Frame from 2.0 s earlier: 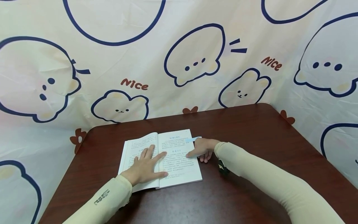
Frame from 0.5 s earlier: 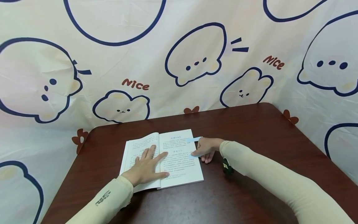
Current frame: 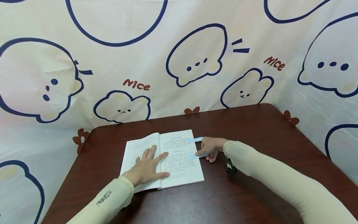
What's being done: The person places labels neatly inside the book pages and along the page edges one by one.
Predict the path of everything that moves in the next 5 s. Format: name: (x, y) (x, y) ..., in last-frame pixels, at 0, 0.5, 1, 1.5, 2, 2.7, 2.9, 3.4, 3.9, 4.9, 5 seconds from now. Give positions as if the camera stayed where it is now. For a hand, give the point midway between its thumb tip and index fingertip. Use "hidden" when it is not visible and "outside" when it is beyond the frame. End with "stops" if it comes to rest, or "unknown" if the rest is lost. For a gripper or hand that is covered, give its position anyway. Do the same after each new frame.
right hand: (197, 155) (203, 154) (203, 151) (208, 148) (216, 146) (218, 148) stops

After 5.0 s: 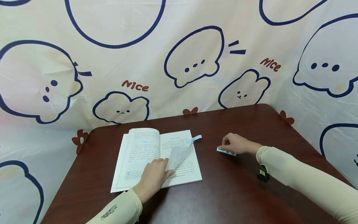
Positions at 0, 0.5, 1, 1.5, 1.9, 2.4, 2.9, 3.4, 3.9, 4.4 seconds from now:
left hand: (168, 168) (155, 155) (145, 156) (141, 159) (147, 162) (153, 164) (154, 159) (155, 163) (158, 164) (159, 163)

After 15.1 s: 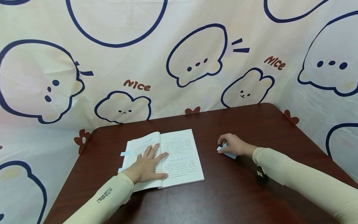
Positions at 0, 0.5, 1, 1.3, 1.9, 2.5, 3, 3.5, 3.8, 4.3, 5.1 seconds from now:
light blue sticky label: hidden hidden hidden hidden hidden (222, 146) (224, 143) (224, 142) (225, 140) (227, 137) (227, 136)
right hand: (214, 149) (216, 149) (216, 148) (216, 147) (217, 144) (215, 147) (215, 146) (216, 145) (216, 143) (219, 139) (220, 137)

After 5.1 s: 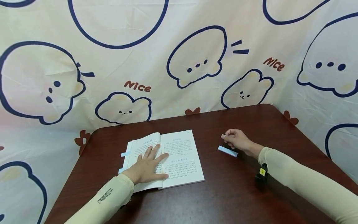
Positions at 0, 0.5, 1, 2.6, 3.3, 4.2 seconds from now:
light blue sticky label: (227, 136) (223, 138) (224, 140) (220, 141) (217, 143) (211, 141)
right hand: (220, 137) (218, 138) (220, 139) (217, 141) (215, 145) (208, 144)

